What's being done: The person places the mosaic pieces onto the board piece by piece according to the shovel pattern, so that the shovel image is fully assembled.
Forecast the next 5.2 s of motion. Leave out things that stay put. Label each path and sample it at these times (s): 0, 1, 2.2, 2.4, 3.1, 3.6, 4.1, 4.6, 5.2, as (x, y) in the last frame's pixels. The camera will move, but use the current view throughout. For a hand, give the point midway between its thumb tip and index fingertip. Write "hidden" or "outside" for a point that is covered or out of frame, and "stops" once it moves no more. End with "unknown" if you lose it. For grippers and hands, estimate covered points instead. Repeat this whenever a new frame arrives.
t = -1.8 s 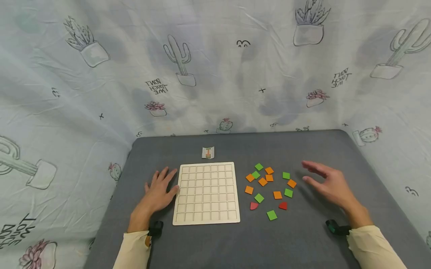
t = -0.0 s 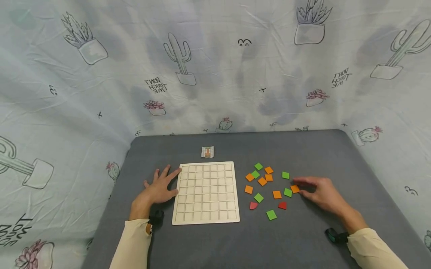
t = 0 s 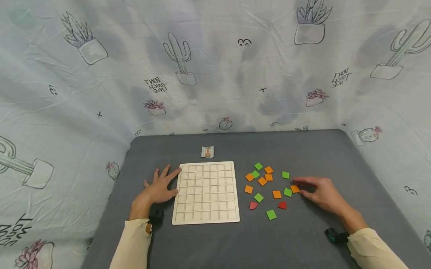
orange square tile: (295, 189) (285, 171) (240, 149) (231, 149) (211, 161) (206, 171) stops
right hand: (296, 188) (288, 173) (241, 148) (232, 148) (211, 160) (205, 169) (204, 173) (202, 173) (219, 170)

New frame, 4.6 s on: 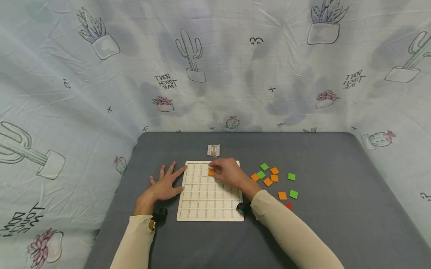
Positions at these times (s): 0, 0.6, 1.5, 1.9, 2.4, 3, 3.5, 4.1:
green square tile: (294, 194) (294, 194) (294, 194) (294, 194) (294, 194) (293, 195) (295, 193) (289, 174)
right hand: (209, 171) (226, 169) (276, 184) (292, 191) (294, 195) (294, 196) (297, 193) (291, 176)

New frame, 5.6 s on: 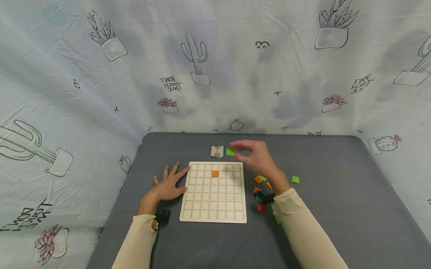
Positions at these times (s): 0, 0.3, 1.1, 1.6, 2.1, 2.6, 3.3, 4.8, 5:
green square tile: (230, 152) (222, 156) (210, 162) (208, 166) stops
right hand: (231, 152) (221, 155) (208, 161) (206, 165) (205, 165) (214, 163) (254, 166) (304, 178) (301, 178)

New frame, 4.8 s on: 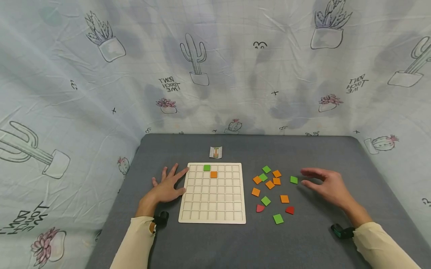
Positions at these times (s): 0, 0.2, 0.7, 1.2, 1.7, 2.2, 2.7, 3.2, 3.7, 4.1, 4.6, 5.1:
green square tile: (294, 179) (294, 179) (294, 179) (294, 180) (294, 179) (296, 173) (285, 163) (259, 156) (239, 154) (229, 157) (219, 162) (215, 166)
right hand: (302, 179) (299, 179) (296, 179) (295, 181) (296, 180) (297, 173) (286, 163) (261, 156) (240, 154) (228, 156) (217, 161) (213, 165)

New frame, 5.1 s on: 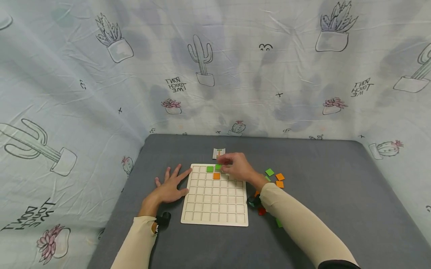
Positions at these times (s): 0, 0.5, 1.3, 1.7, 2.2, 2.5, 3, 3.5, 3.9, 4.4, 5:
right hand: (217, 166) (215, 168) (219, 166) (232, 167) (253, 172) (267, 175) (282, 176) (281, 175) (280, 177) (280, 178) (280, 170)

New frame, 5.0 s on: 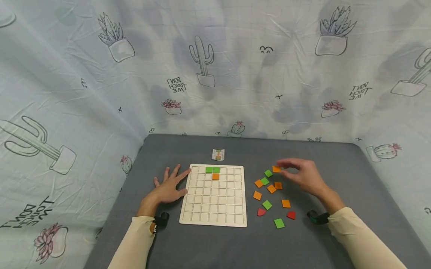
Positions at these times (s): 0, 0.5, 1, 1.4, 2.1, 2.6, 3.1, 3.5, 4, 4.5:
orange square tile: (276, 169) (257, 166) (241, 169) (230, 173) (218, 180) (215, 183) stops
right hand: (279, 170) (258, 167) (241, 168) (229, 172) (216, 180) (213, 183) (212, 183) (213, 184) (231, 185) (259, 195)

